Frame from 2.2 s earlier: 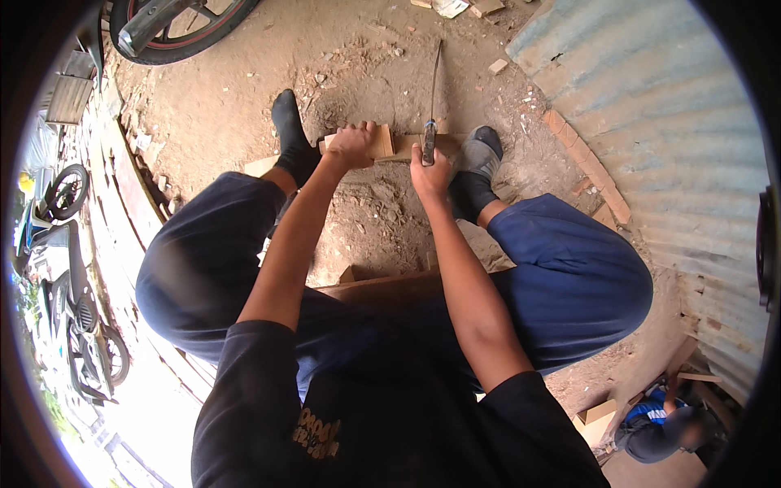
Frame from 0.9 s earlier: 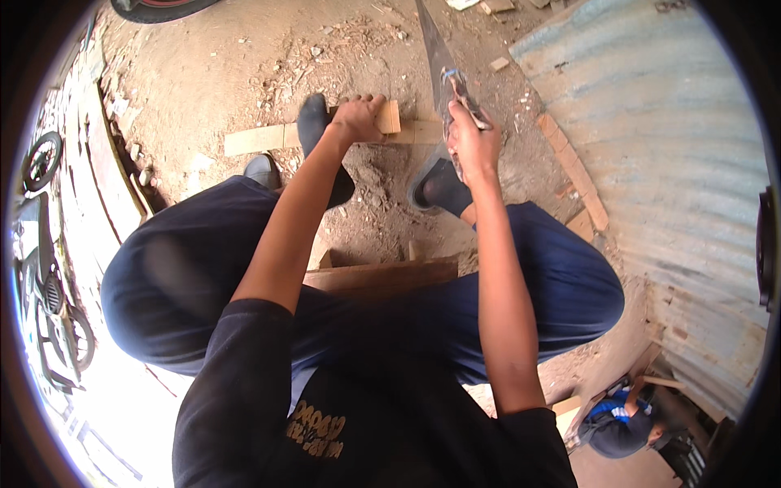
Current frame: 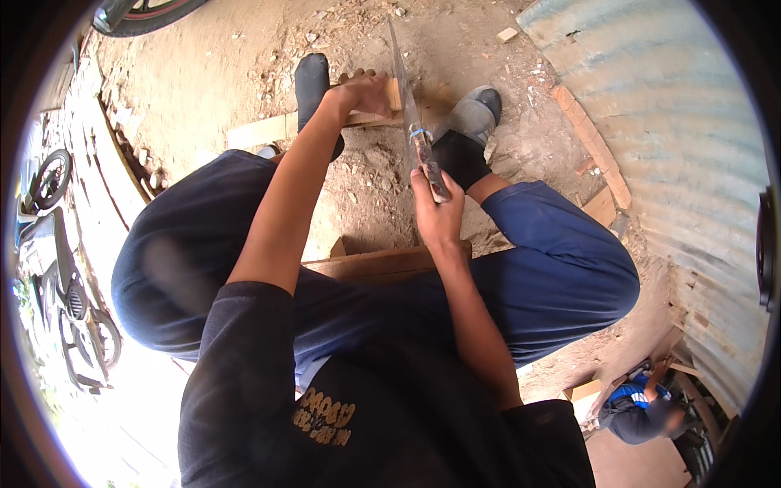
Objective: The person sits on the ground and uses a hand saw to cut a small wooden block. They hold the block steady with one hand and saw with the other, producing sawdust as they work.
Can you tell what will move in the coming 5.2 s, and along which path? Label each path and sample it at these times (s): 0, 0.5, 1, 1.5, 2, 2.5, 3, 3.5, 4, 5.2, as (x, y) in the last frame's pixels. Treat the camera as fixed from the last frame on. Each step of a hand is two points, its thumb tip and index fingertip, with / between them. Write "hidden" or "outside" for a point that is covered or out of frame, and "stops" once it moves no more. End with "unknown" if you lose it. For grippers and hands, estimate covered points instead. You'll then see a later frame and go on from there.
hand saw: (414, 122) (416, 148) (412, 172) (415, 148) (413, 154) (410, 147) (413, 152) (415, 171) (414, 155) (405, 130)
left hand: (387, 116)/(379, 82) (392, 119)/(380, 80) (403, 116)/(378, 78) (401, 121)/(378, 80) (391, 119)/(375, 82) (390, 116)/(376, 80) (385, 114)/(375, 80) (391, 116)/(381, 80) (396, 113)/(378, 79) (391, 117)/(377, 81)
right hand: (415, 173)/(415, 181) (416, 201)/(418, 211) (405, 226)/(413, 238) (414, 206)/(416, 221) (410, 211)/(413, 222) (406, 204)/(411, 217) (408, 211)/(414, 224) (411, 229)/(413, 239) (411, 209)/(413, 218) (400, 190)/(405, 207)

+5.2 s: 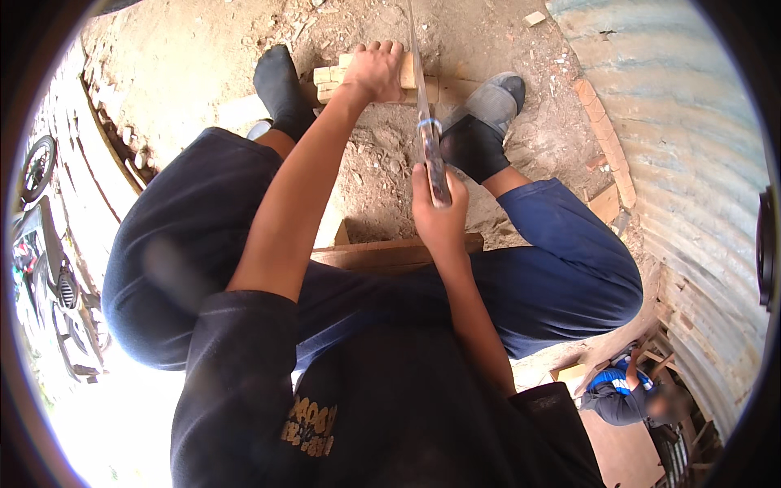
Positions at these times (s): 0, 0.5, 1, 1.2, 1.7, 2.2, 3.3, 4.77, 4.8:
hand saw: (426, 116) (441, 176) (430, 152) (433, 173) (433, 147) (431, 154) (426, 159) (424, 139) (424, 138)
small wooden block: (378, 70) (380, 69) (380, 74) (379, 70) (384, 69) (384, 70) (378, 70) (379, 86) (379, 88)
left hand: (403, 92)/(389, 52) (402, 93)/(390, 52) (409, 97)/(390, 54) (404, 97)/(389, 55) (408, 96)/(399, 58) (410, 96)/(400, 54) (406, 95)/(392, 53) (404, 102)/(392, 68) (405, 104)/(392, 69)
right hand: (417, 182)/(421, 200) (434, 232)/(437, 246) (430, 227)/(433, 243) (427, 238)/(433, 254) (435, 211)/(434, 220) (428, 200)/(431, 197) (415, 206)/(417, 217) (417, 203)/(419, 217) (416, 200)/(418, 214)

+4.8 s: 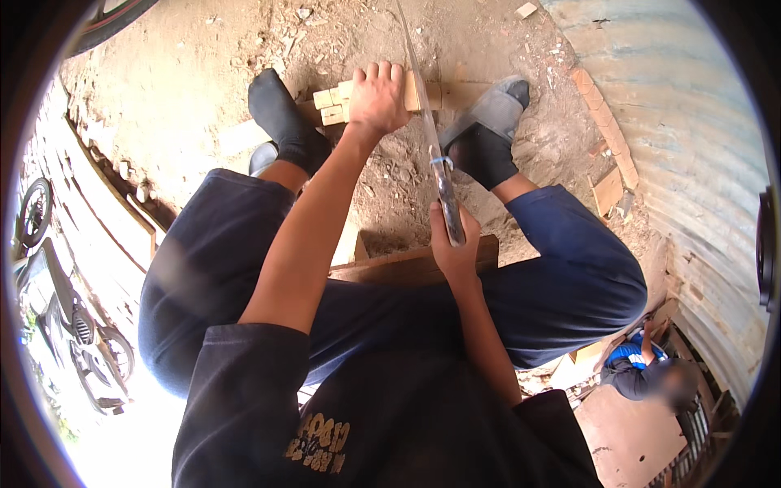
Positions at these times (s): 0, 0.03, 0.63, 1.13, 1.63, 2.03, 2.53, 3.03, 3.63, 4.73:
hand saw: (436, 149) (435, 147) (430, 116) (433, 135) (452, 188) (446, 199) (450, 188) (463, 239) (445, 174) (436, 140)
left hand: (409, 109)/(393, 75) (410, 110)/(393, 76) (394, 50)/(377, 67) (393, 62)/(383, 73) (397, 58)/(383, 71) (392, 57)/(382, 70) stops
right hand: (434, 213)/(437, 226) (433, 209)/(435, 223) (424, 177)/(427, 190) (432, 192)/(434, 201) (451, 246)/(455, 255) (449, 261)/(451, 265) (448, 262)/(452, 272) (462, 292)/(465, 299) (447, 246)/(450, 254) (437, 211)/(437, 210)

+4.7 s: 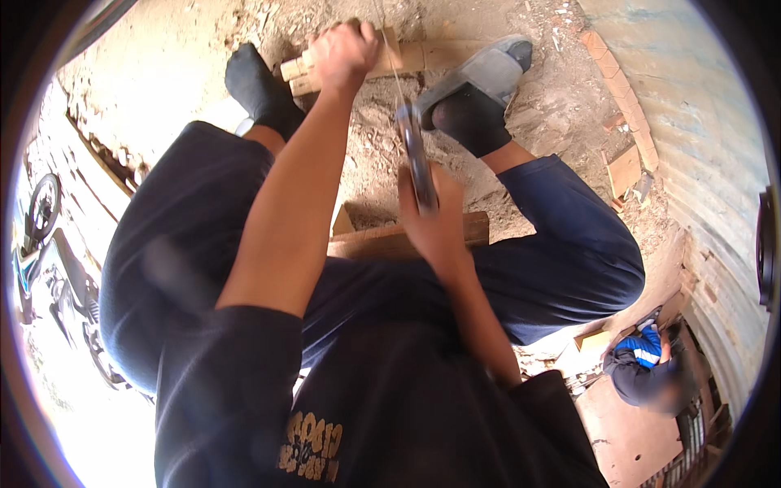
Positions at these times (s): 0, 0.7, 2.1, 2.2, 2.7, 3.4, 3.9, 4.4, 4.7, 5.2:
hand saw: (404, 107) (386, 81) (396, 92) (403, 114) (439, 217) (441, 224) (431, 199) (424, 176) (418, 156) (436, 234)
left hand: (360, 24)/(352, 32) (357, 28)/(352, 34) (352, 26)/(347, 35) (352, 27)/(346, 39) (360, 21)/(352, 35) (362, 22)/(353, 33) (357, 22)/(351, 33) (361, 20)/(348, 34) (354, 19)/(337, 44) (356, 18)/(340, 43)
right hand: (407, 188)/(409, 187) (386, 156)/(390, 143) (400, 167)/(404, 173) (410, 190)/(412, 196) (437, 276)/(440, 281) (438, 289)/(441, 296) (430, 262)/(435, 268) (425, 256)/(430, 259) (420, 247)/(420, 241) (434, 299)/(438, 294)

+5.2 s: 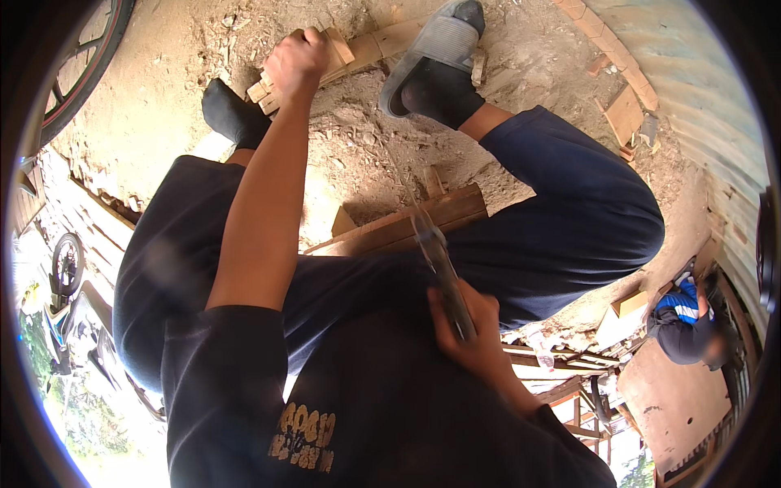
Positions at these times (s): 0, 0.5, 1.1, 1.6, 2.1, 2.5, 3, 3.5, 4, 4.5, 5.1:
hand saw: (417, 213) (393, 168) (422, 212) (390, 141) (421, 208) (416, 204) (385, 130) (422, 209) (385, 130) (376, 105) (360, 74)
small wooden block: (309, 60) (310, 60) (309, 58) (309, 58) (310, 60) (308, 60) (304, 53) (292, 47) (305, 49) (308, 60) (314, 54)
left hand: (309, 30)/(304, 56) (310, 32)/(303, 56) (310, 31)/(304, 53) (312, 29)/(303, 51) (311, 29)/(304, 47) (308, 31)/(307, 58) (306, 26)/(293, 49) (301, 20)/(285, 39) (305, 18)/(295, 44) (315, 29)/(305, 44) (317, 27)/(311, 38)
right hand: (426, 281)/(431, 275) (408, 238)/(410, 237) (427, 272)/(431, 274) (414, 230)/(418, 232) (426, 268)/(432, 272) (426, 271)/(426, 262) (404, 226)/(407, 220) (436, 273)/(438, 274) (408, 208)/(410, 212) (391, 163)/(396, 168) (374, 131)/(380, 141)

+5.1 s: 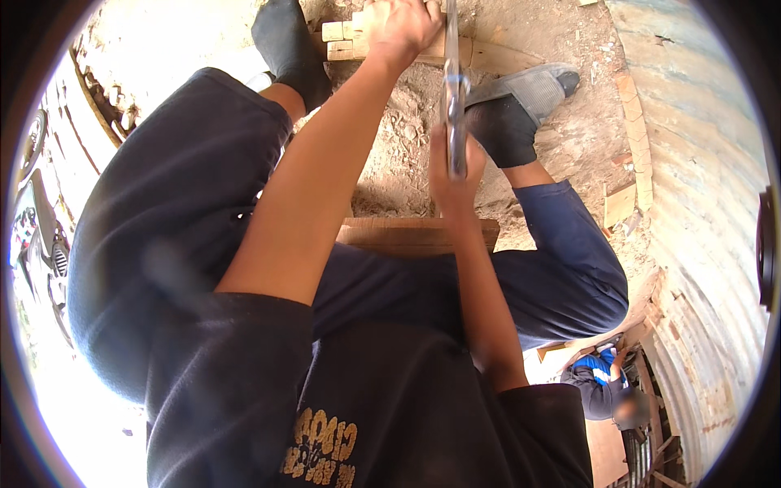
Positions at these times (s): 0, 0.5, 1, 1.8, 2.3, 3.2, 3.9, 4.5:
hand saw: (454, 76) (456, 53) (465, 60) (463, 107) (457, 166) (454, 96) (456, 128) (458, 158)
small wooden block: (403, 24) (395, 19) (401, 23) (396, 15) (389, 15) (386, 16) (390, 25) (392, 16)
left hand: (426, 2)/(406, 7) (435, 16)/(411, 4) (423, 55)/outside (424, 52)/outside (424, 55)/outside (417, 51)/outside (422, 54)/(407, 2) (423, 43)/outside
right hand: (439, 136)/(438, 148) (445, 105)/(443, 118) (445, 115)/(443, 124) (442, 185)/(444, 202) (436, 227)/(439, 240) (433, 165)/(433, 175) (442, 168)/(443, 186) (443, 232)/(443, 232)

